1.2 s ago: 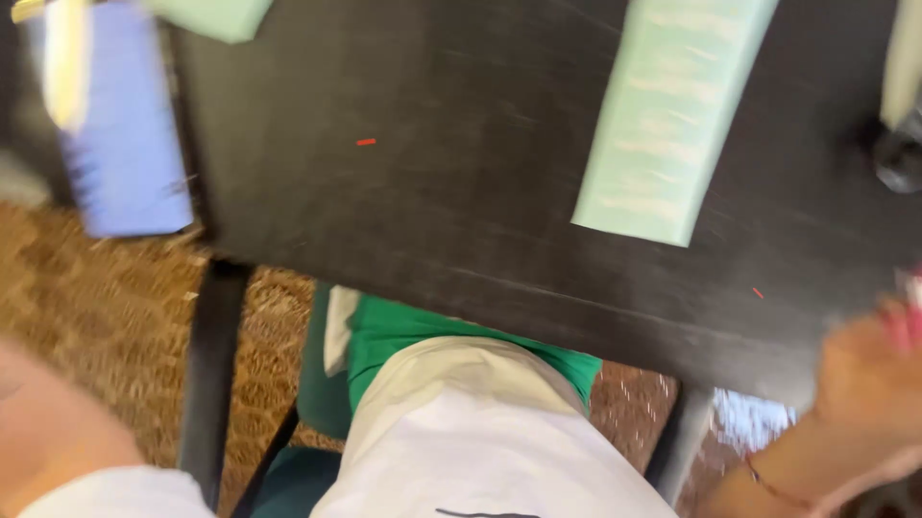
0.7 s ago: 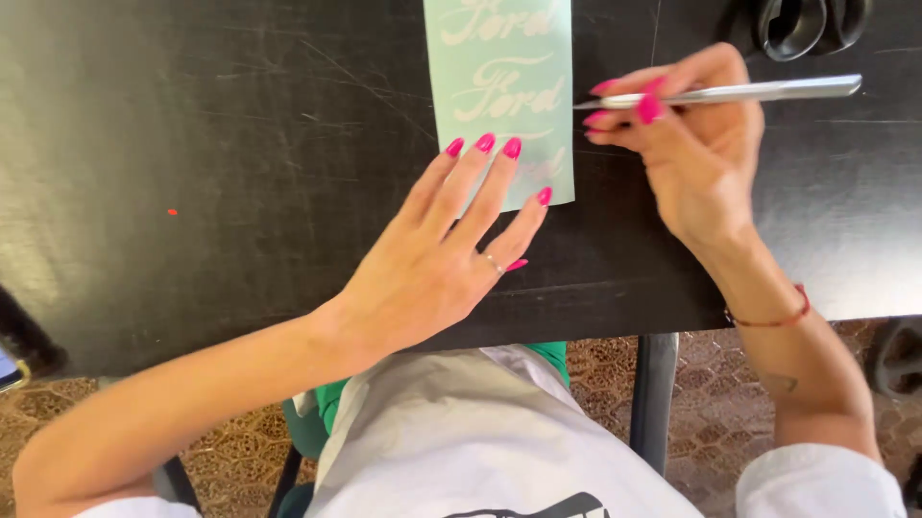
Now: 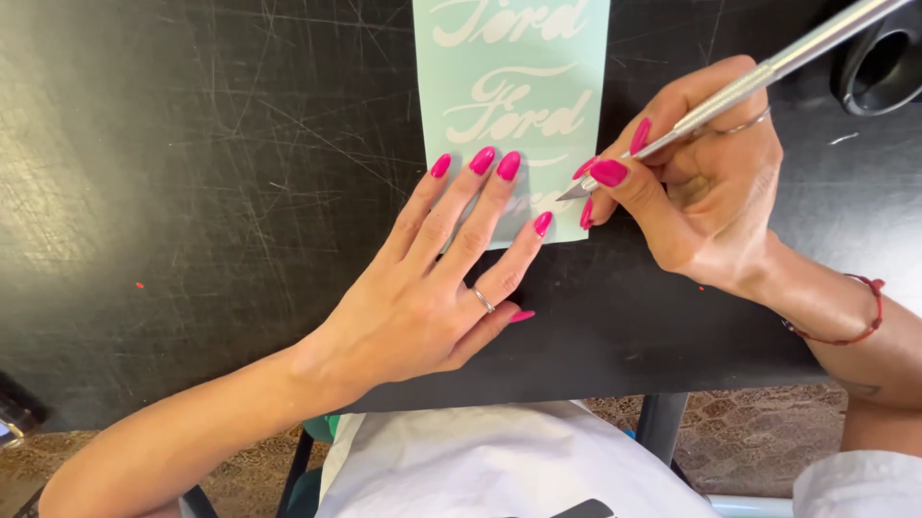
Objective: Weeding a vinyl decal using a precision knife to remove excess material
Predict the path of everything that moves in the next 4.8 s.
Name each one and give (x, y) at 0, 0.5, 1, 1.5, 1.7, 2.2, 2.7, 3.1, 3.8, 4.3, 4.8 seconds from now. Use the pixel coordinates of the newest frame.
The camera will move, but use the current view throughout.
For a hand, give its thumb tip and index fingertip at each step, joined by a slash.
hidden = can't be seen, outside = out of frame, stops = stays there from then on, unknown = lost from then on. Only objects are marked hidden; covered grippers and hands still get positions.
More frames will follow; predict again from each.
silver precision knife: (746, 86) (739, 97) (732, 100) (728, 104) (725, 104) (725, 107) (740, 108) (775, 125) (678, 135) stops
left hand: (535, 295)/(543, 223) (531, 294)/(540, 221) (529, 294)/(538, 222) (526, 292)/(539, 223) (526, 291)/(536, 224) (522, 291)/(534, 224) (530, 223)/(536, 190) (467, 216)/(464, 241) (470, 294)/(464, 296) (479, 300)/(473, 287) (465, 249)/(487, 224)
right hand: (603, 150)/(606, 193) (615, 144)/(640, 162) (599, 148)/(591, 195) (598, 154)/(599, 187) (604, 144)/(615, 176) (598, 158)/(605, 193) (603, 161)/(607, 183) (635, 162)/(692, 146) (559, 169)/(565, 222) (556, 176)/(593, 176) (554, 172)/(591, 176)

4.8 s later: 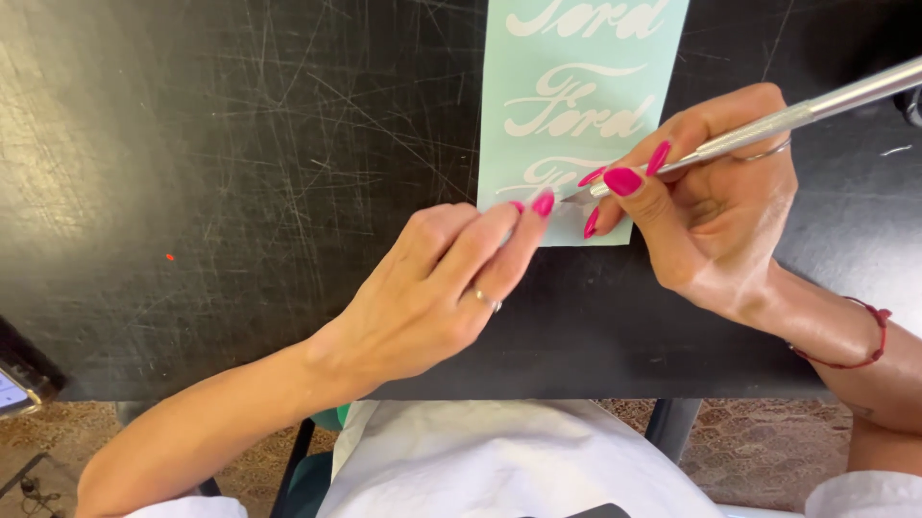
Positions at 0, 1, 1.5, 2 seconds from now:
silver precision knife: (749, 134) (801, 111) (776, 113) (781, 115)
left hand: (512, 235)/(541, 210) (531, 216)/(541, 220) (570, 259)/(548, 189) (566, 244)/(548, 189)
right hand: (614, 161)/(652, 167) (640, 141)/(711, 129) (635, 131)/(688, 135) (636, 136)/(711, 122)

